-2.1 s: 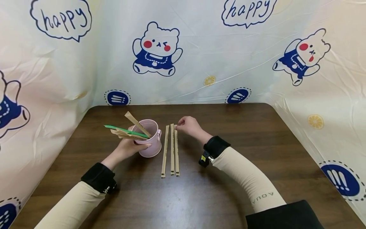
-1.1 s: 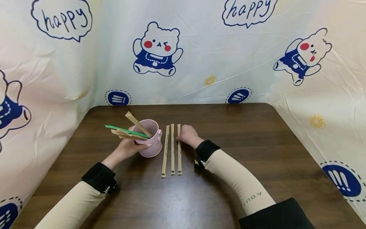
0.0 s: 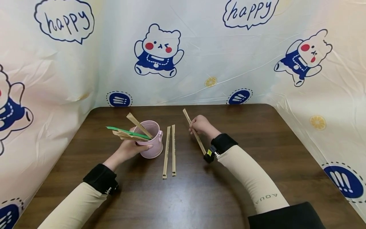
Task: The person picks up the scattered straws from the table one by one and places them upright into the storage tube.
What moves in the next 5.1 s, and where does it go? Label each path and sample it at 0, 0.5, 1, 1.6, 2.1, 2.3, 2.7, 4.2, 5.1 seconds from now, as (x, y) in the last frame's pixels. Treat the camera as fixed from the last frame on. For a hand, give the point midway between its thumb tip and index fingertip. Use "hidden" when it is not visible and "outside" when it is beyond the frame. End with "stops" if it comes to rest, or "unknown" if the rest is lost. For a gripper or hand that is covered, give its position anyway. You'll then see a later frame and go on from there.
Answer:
straw in brown paper wrapper: (194, 132) (194, 121) (186, 103) (164, 101) (155, 119) (155, 125) (155, 125) hidden hidden
straw in brown paper wrapper: (174, 150) (174, 150) (174, 150) (174, 150) (174, 150) (174, 150) (174, 150) (174, 150) (181, 148)
right hand: (185, 127) (184, 111) (178, 95) (155, 98) (146, 119) (150, 126) (149, 129) (172, 141) (172, 140)

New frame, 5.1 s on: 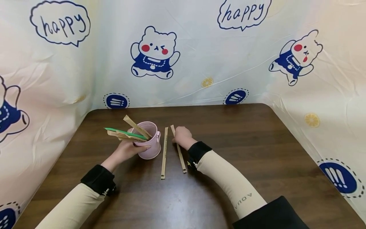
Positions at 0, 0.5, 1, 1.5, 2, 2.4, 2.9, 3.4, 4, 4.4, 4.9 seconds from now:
straw in brown paper wrapper: (178, 148) (185, 143) (185, 118) (182, 96) (165, 88) (151, 108) (150, 126) hidden hidden hidden hidden
right hand: (169, 141) (176, 135) (178, 110) (176, 91) (159, 85) (145, 107) (146, 126) (144, 129) (159, 118) (164, 135) (161, 143)

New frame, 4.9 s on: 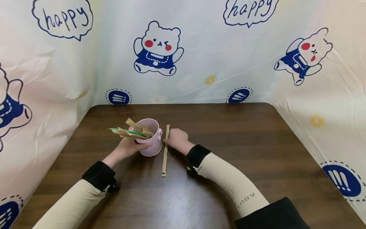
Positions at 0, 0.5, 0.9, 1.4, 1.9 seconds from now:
straw in brown paper wrapper: (166, 150) (184, 143) (183, 141) (182, 120) (173, 100)
right hand: (163, 141) (173, 138) (175, 134) (175, 112) (167, 95)

